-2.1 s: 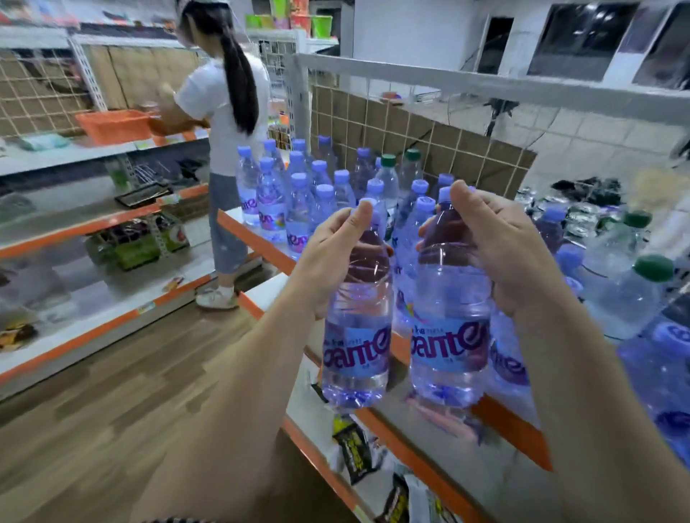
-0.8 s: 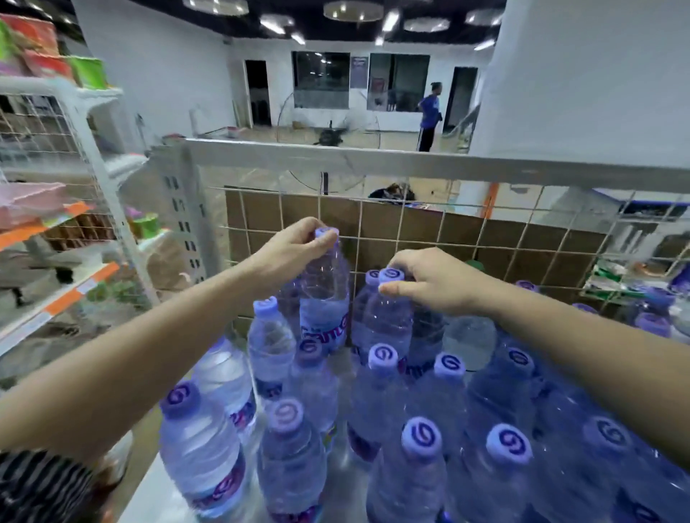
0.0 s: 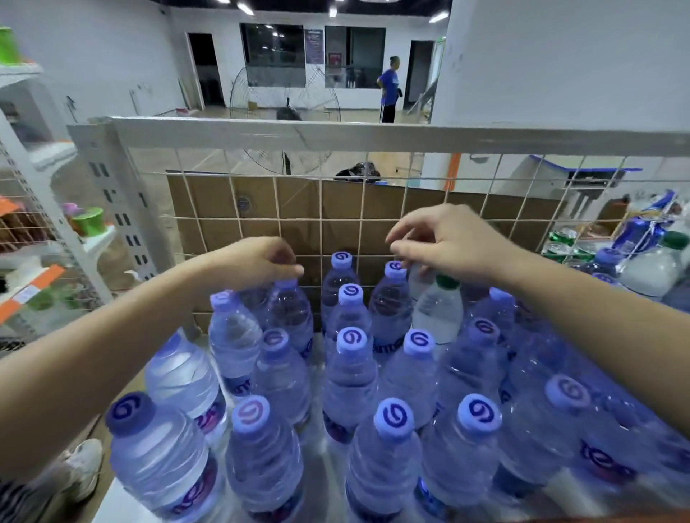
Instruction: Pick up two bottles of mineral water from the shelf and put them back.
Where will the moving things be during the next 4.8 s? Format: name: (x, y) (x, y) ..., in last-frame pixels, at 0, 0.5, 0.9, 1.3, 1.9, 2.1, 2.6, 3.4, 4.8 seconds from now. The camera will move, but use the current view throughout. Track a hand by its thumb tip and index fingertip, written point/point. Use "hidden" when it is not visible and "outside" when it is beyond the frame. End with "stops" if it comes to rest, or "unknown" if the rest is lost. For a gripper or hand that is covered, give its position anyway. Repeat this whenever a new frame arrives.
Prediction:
purple-capped Ganten water bottle: (289, 321) (291, 301) stops
green-capped Nongfu Spring water bottle: (438, 315) (437, 316) (441, 310) (516, 191) outside outside outside outside outside
green-capped Nongfu Spring water bottle: (420, 280) (430, 259) (454, 239) (570, 173) outside outside outside outside outside
left hand: (302, 270)/(293, 264) (445, 281)/(431, 269) (462, 285)/(449, 283) (541, 67)/(531, 80) outside outside outside outside outside
right hand: (392, 247)/(386, 244) (423, 258)/(427, 250) (455, 200)/(452, 198) (611, 55)/(579, 73) outside outside unknown

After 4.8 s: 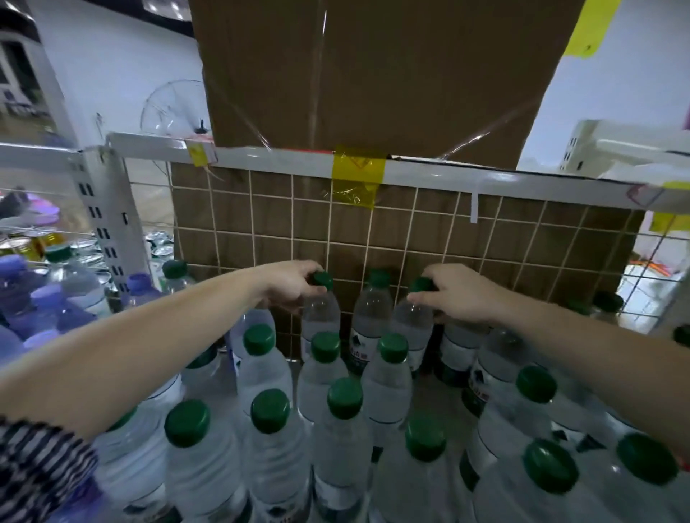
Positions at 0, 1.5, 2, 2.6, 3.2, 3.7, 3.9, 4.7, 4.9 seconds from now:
purple-capped Ganten water bottle: (140, 297) (134, 319) (69, 237) outside outside outside outside outside outside
purple-capped Ganten water bottle: hidden (233, 318) (181, 240) outside outside outside outside outside outside
left hand: (325, 291)/(329, 282) (148, 300)/(125, 288) (85, 190)/(77, 189) outside outside outside outside outside outside
right hand: (404, 296)/(423, 294) (234, 298)/(253, 283) (179, 190)/(210, 188) outside outside outside outside outside outside

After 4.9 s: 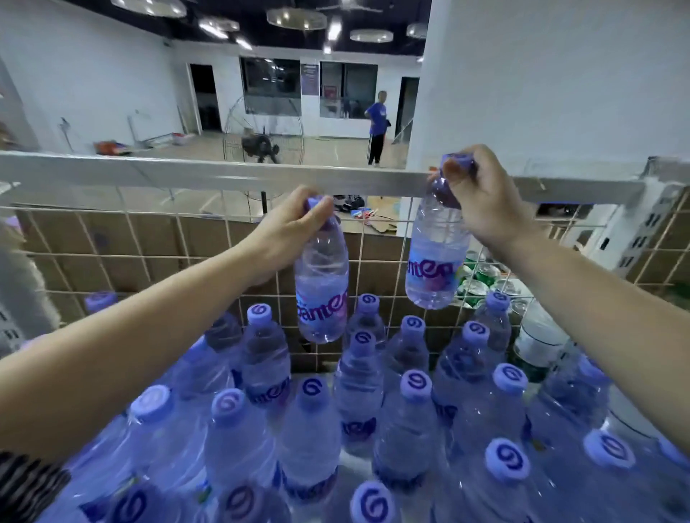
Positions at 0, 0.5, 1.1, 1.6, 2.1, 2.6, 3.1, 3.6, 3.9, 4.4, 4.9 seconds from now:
purple-capped Ganten water bottle: (321, 275) (316, 341) (318, 344) hidden hidden hidden hidden hidden hidden hidden hidden
purple-capped Ganten water bottle: (439, 235) (433, 298) (435, 324) hidden hidden hidden hidden hidden hidden hidden hidden
green-capped Nongfu Spring water bottle: (539, 336) (539, 336) (539, 336) (539, 336) (553, 329) (671, 267) outside outside outside outside outside
green-capped Nongfu Spring water bottle: (655, 402) (655, 402) (655, 402) (655, 402) (661, 414) outside outside outside outside outside outside
left hand: (334, 198)/(333, 209) (326, 306)/(318, 302) (369, 277)/(366, 272) (595, 283)/(572, 265) (577, 296)/(542, 296) outside/(680, 193) outside outside outside outside outside
right hand: (440, 153)/(444, 165) (427, 255)/(435, 252) (446, 279)/(445, 273) (663, 288)/(651, 291) (680, 389)/(651, 369) outside outside outside outside outside outside

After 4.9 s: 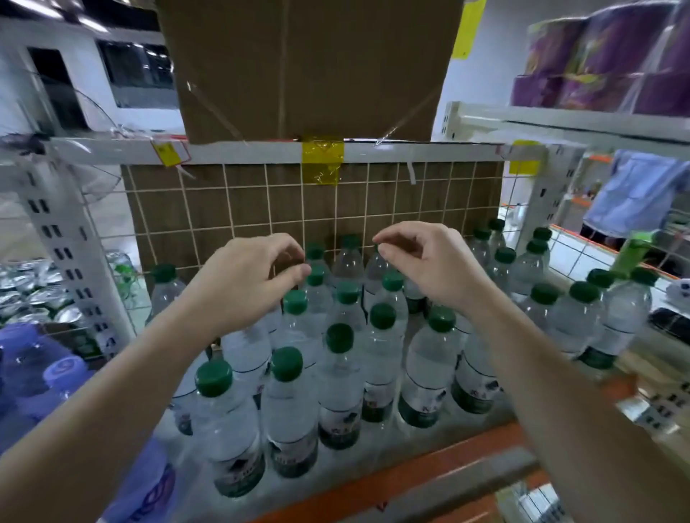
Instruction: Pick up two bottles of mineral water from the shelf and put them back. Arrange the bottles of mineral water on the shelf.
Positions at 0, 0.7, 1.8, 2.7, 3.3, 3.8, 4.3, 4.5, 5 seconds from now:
left hand: (310, 265)/(306, 257) (473, 403)/(446, 372) unknown
right hand: (380, 246)/(371, 238) (532, 389)/(514, 374) unknown

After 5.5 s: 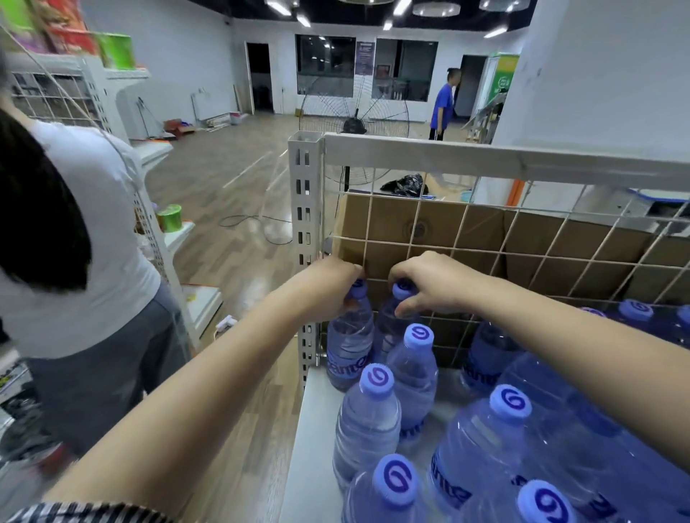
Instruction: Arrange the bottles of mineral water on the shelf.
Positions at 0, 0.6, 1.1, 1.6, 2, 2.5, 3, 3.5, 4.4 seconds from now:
purple-capped Ganten water bottle: (349, 336) (353, 298) stops
purple-capped Ganten water bottle: (367, 426) (365, 419) (347, 376) (356, 346) stops
purple-capped Ganten water bottle: (412, 380) (412, 385) (399, 377) (399, 358) stops
purple-capped Ganten water bottle: (386, 498) (386, 498) (386, 498) (386, 498) (369, 495) (345, 427) (347, 428) (346, 436) (346, 436)
purple-capped Ganten water bottle: (480, 448) (480, 448) (480, 448) (480, 448) (459, 446) (418, 435) (410, 438) (415, 435) (415, 435)
purple-capped Ganten water bottle: (581, 332) (581, 332) (581, 332) (581, 332) (581, 332) (581, 332) (581, 332) (581, 332) (590, 357)
left hand: (363, 301)/(361, 281) (389, 397)/(377, 354) (368, 347)/(347, 319) (409, 375)/(410, 342) (397, 455)/(361, 402) (362, 397)/(346, 364) (342, 392)/(373, 370) (399, 376)/(390, 357) (508, 308)/(485, 289)
right hand: (391, 310)/(392, 285) (404, 351)/(404, 325) (391, 340)/(397, 315) (457, 392)/(448, 368) (457, 411)/(468, 382) (407, 398)/(425, 373) (410, 410)/(393, 373) (441, 395)/(409, 354) (561, 324)/(574, 307)

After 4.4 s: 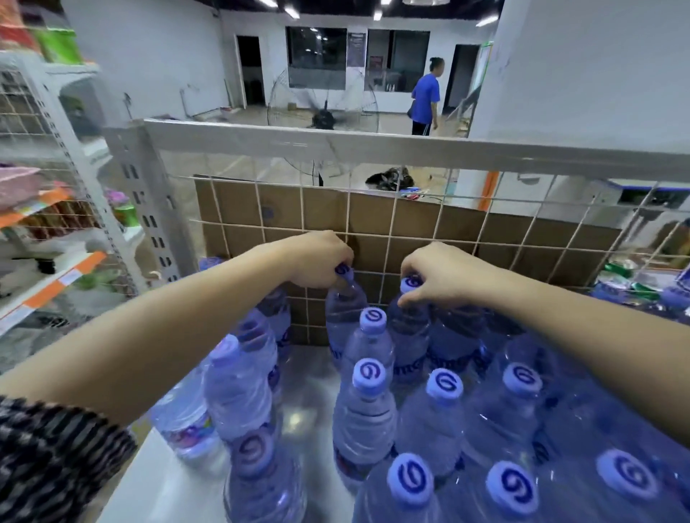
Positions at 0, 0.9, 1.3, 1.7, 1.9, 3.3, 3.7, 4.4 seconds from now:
purple-capped Ganten water bottle: (368, 347) (368, 347) (380, 326) (377, 358) (361, 361) (356, 341) stops
purple-capped Ganten water bottle: (345, 313) (302, 318) (291, 295) (291, 295) (291, 295) (291, 295) (291, 295) hidden
purple-capped Ganten water bottle: (409, 329) (336, 313) (326, 317) (326, 317) (326, 317) (326, 317) (326, 317) hidden
purple-capped Ganten water bottle: (364, 426) (364, 426) (358, 428) (301, 370) (301, 359) (294, 349) stops
purple-capped Ganten water bottle: (263, 480) (263, 480) (263, 480) (263, 480) (263, 480) (281, 447) (287, 421) (285, 424)
purple-capped Ganten water bottle: (433, 421) (433, 421) (433, 421) (433, 421) (433, 421) (376, 419) (355, 415) (355, 407)
left hand: (353, 286)/(340, 269) (310, 280)/(307, 261) (383, 405)/(385, 355) (314, 340)/(312, 312) (313, 326)/(309, 301) (286, 406)/(296, 376) (306, 381)/(311, 350) (379, 287)/(367, 290)
right hand: (396, 300)/(415, 284) (351, 283)/(343, 261) (367, 340)/(367, 318) (372, 328)/(373, 308) (360, 330)/(353, 307) (374, 381)/(377, 366) (343, 382)/(337, 352) (461, 305)/(450, 289)

